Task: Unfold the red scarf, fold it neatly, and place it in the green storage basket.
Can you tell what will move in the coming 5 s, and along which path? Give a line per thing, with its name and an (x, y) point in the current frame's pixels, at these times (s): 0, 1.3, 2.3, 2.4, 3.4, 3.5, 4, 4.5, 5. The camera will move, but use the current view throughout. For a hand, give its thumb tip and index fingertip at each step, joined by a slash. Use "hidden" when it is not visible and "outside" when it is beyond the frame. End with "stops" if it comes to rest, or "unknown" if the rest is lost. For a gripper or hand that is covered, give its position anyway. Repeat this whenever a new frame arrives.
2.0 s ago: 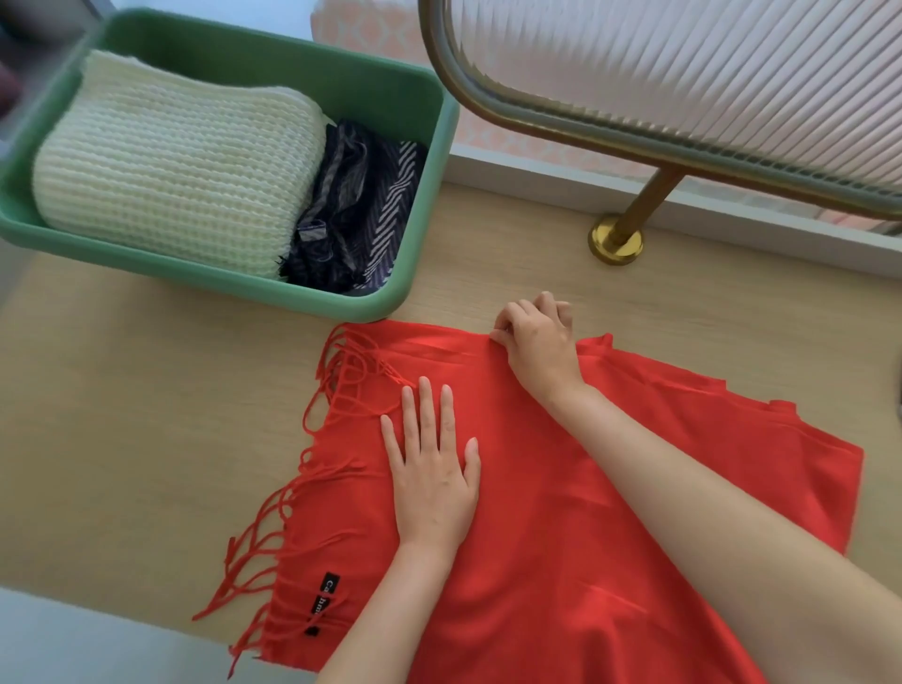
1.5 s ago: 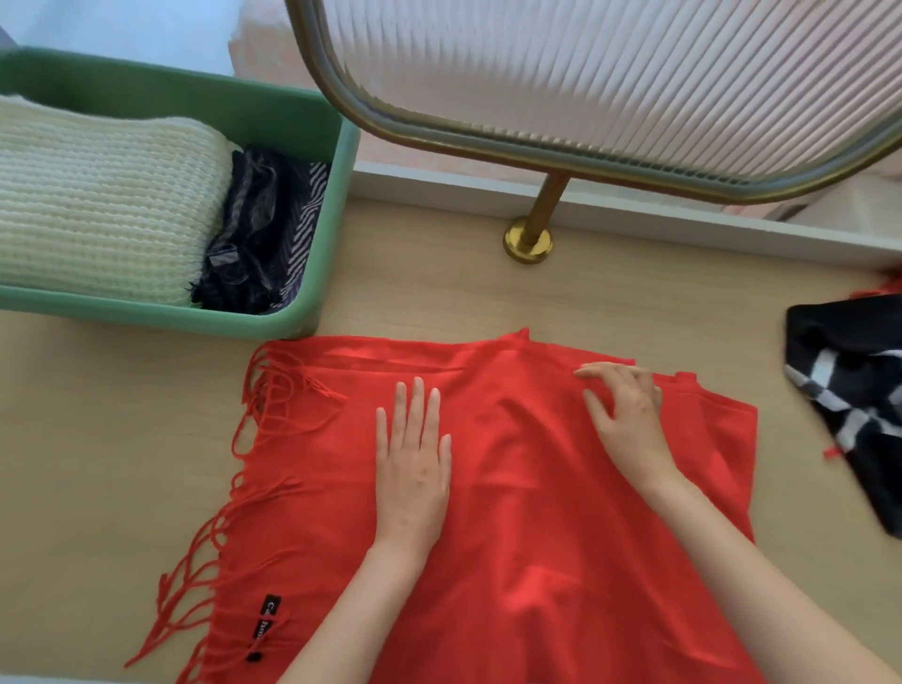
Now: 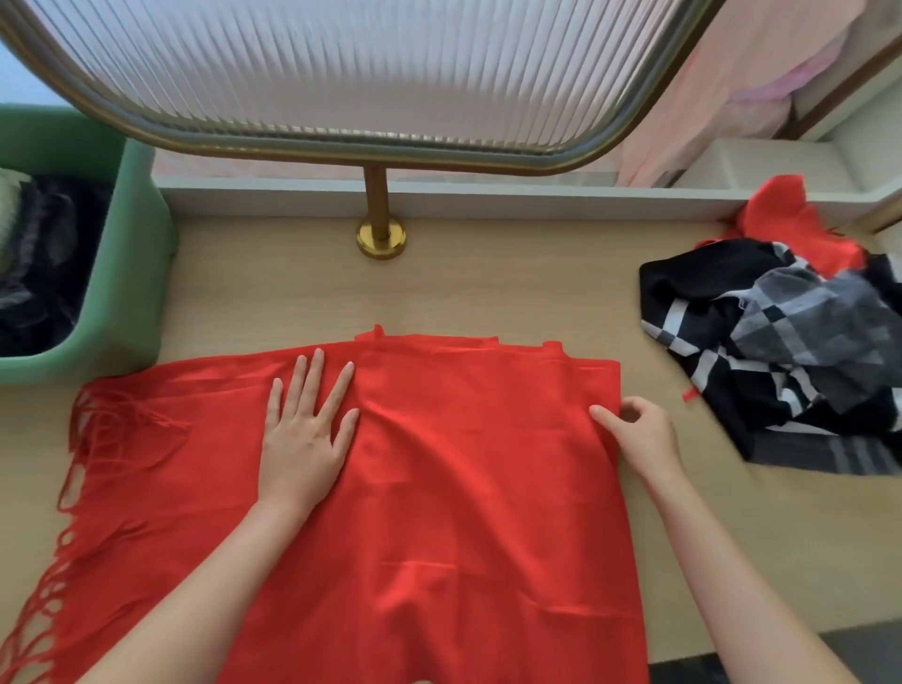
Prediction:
red fringed scarf: (359, 515) (327, 513) (348, 512) (346, 509) (358, 503) (368, 505) (387, 504) (393, 504) (398, 506)
left hand: (352, 411)/(344, 365) (368, 433)/(361, 388) stops
right hand: (590, 409)/(601, 415) (540, 463)/(548, 462) (606, 449)/(608, 435) (584, 451)/(585, 432) (647, 472)/(650, 461) (693, 470)/(690, 457) (740, 458)/(749, 449) (665, 413)/(673, 417) (689, 391)/(703, 377)

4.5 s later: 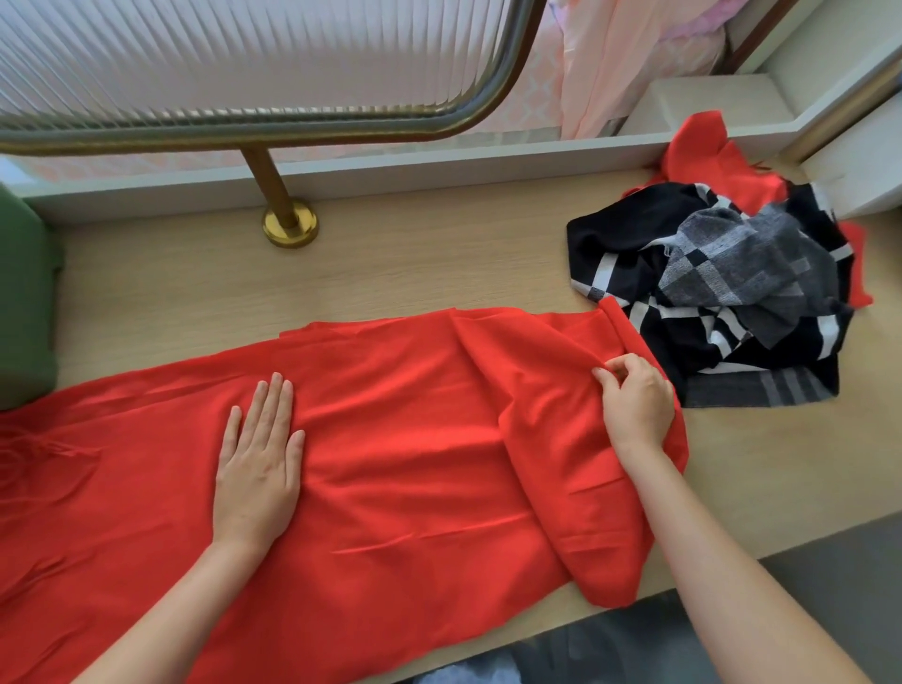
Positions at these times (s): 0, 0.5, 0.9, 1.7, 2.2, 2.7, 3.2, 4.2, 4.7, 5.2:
red fringed scarf: (338, 496) (340, 498) (344, 499) (348, 499) (345, 496) (348, 498) (329, 508) (318, 519) (305, 520) (306, 516)
left hand: (294, 432)/(285, 385) (295, 433)/(283, 385) (296, 432)/(284, 385) (295, 431)/(283, 384) (302, 433)/(291, 386) (306, 433)/(298, 386) (400, 659)/(398, 610) (339, 565)/(361, 547) (327, 553)/(318, 495) (326, 554)/(318, 496)
right hand: (598, 370)/(606, 372) (617, 346)/(630, 330) (436, 307)/(426, 300) (401, 308)/(413, 305) (379, 382)/(377, 334) (421, 411)/(427, 351) (472, 642)/(468, 594) (505, 576)/(538, 562) (504, 593)/(490, 595) (500, 606)/(500, 597)

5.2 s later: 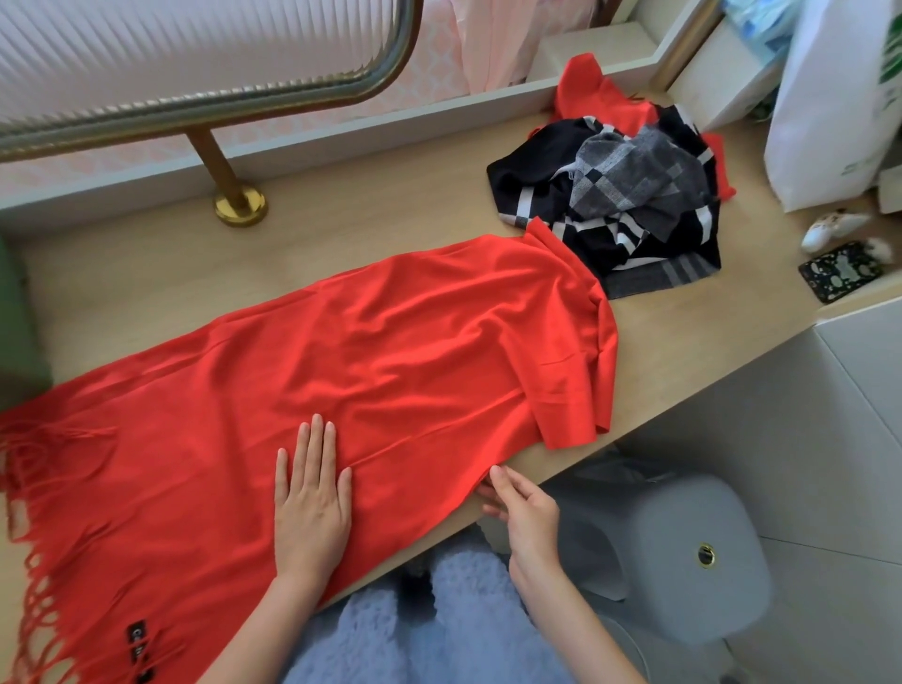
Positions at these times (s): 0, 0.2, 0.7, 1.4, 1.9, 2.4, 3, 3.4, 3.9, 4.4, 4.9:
red fringed scarf: (317, 440) (318, 442) (319, 440) (319, 438) (322, 434) (327, 438) (335, 433) (341, 432) (345, 428) (351, 420) (356, 427)
left hand: (342, 470)/(323, 429) (341, 470)/(322, 429) (347, 471)/(337, 427) (346, 472)/(337, 428) (346, 472)/(337, 428) (354, 452)/(335, 413) (367, 429)/(344, 388) (360, 406)/(339, 368) (370, 355)/(347, 324) stops
right hand: (492, 471)/(491, 465) (492, 472)/(488, 467) (561, 481)/(556, 476) (535, 470)/(539, 457) (591, 442)/(590, 446) (576, 406)/(581, 388) (491, 366)/(512, 321) (400, 382)/(409, 336) (420, 264)/(415, 244) (427, 270)/(444, 250) (452, 261)/(455, 243)

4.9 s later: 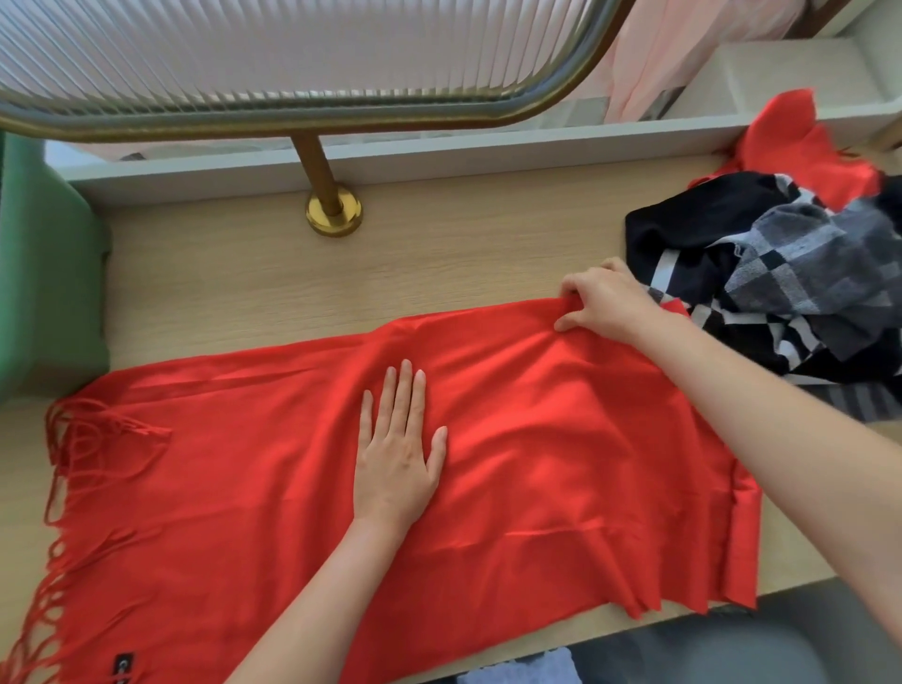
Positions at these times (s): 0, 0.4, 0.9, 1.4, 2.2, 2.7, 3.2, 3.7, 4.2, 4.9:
red fringed scarf: (397, 491) (408, 491) (401, 498) (379, 503) (349, 509) (387, 485) (412, 493) (407, 489) (421, 492) (418, 491)
left hand: (436, 427)/(413, 375) (315, 404)/(287, 359) (275, 413)/(236, 374) (339, 510)/(331, 457) (482, 504)/(477, 448) (550, 443)/(536, 397) (554, 441)/(541, 396) stops
right hand: (554, 325)/(564, 303) (403, 415)/(420, 350) (400, 427)/(424, 352) (417, 516)/(441, 433) (666, 473)/(704, 444) (731, 411)/(731, 410) (620, 474)/(611, 461) (616, 449)/(632, 451) (799, 383)/(789, 388) (845, 396)/(827, 401)

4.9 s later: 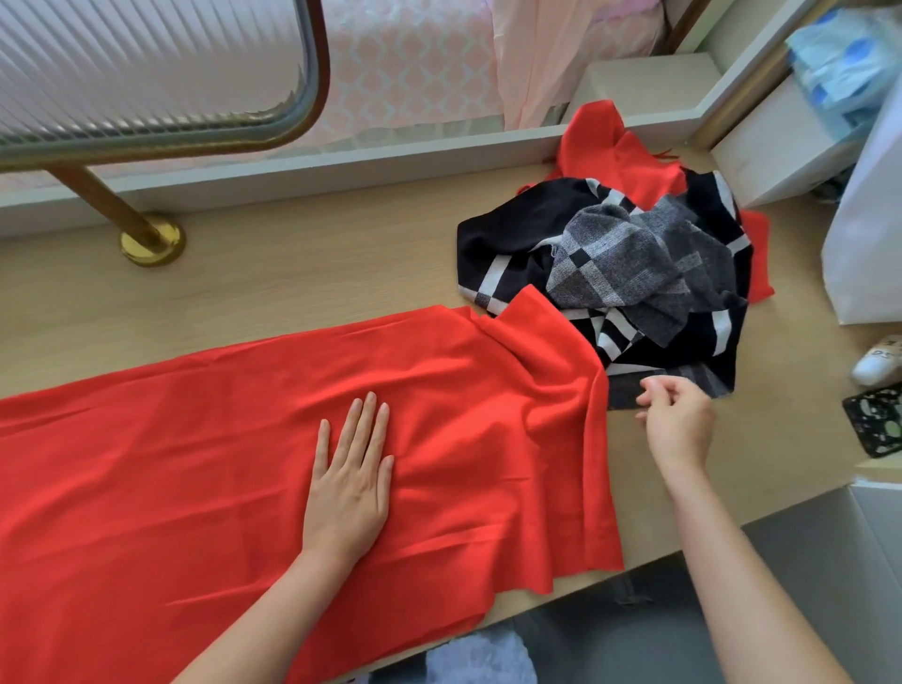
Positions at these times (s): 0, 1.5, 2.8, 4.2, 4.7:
red fringed scarf: (247, 519) (262, 511) (241, 519) (233, 538) (241, 534)
left hand: (384, 456)/(379, 408) (384, 455)/(377, 407) (439, 642)/(430, 615) (444, 654)/(440, 649) (422, 486)/(432, 445)
right hand: (655, 380)/(642, 387) (637, 474)/(649, 479) (521, 605)/(527, 584) (521, 620)/(521, 620) (559, 484)/(548, 475)

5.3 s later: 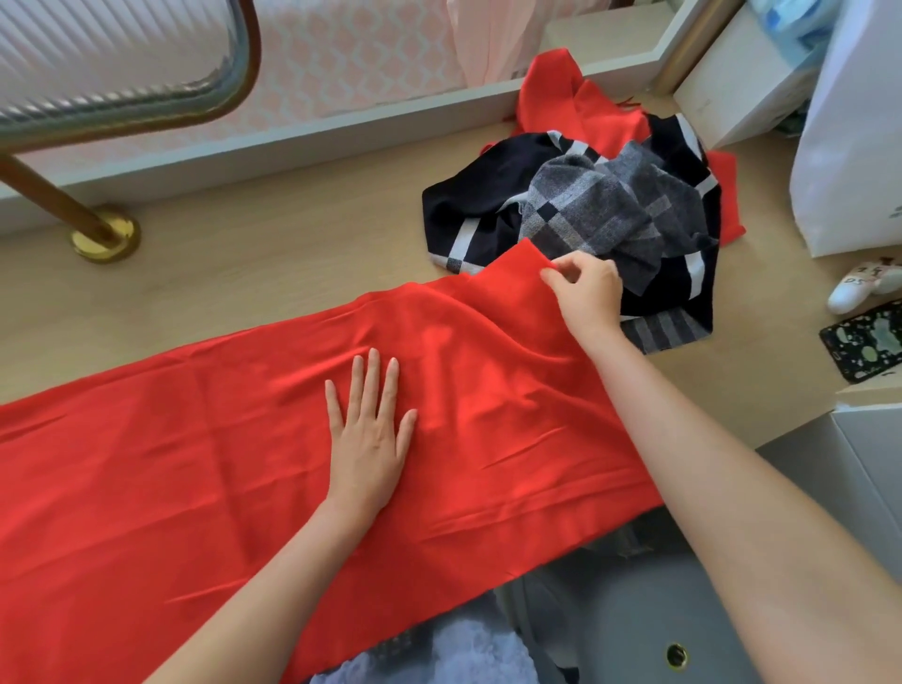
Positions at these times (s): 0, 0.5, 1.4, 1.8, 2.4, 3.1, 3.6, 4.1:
red fringed scarf: (247, 505) (262, 495) (268, 490) (260, 491) (268, 488) (270, 483) (290, 487) (298, 491)
left hand: (407, 409)/(388, 362) (384, 372)/(348, 327) (393, 371)/(366, 325) (430, 373)/(408, 326) (459, 394)/(444, 344) (463, 407)/(451, 360) (468, 393)/(457, 352) (558, 373)/(560, 344)
right hand: (544, 268)/(548, 270) (563, 250)/(591, 248) (593, 227)/(593, 248) (587, 337)/(613, 329) (539, 403)/(554, 357) (520, 346)/(524, 295) (582, 300)/(597, 295) (584, 333)/(587, 334)

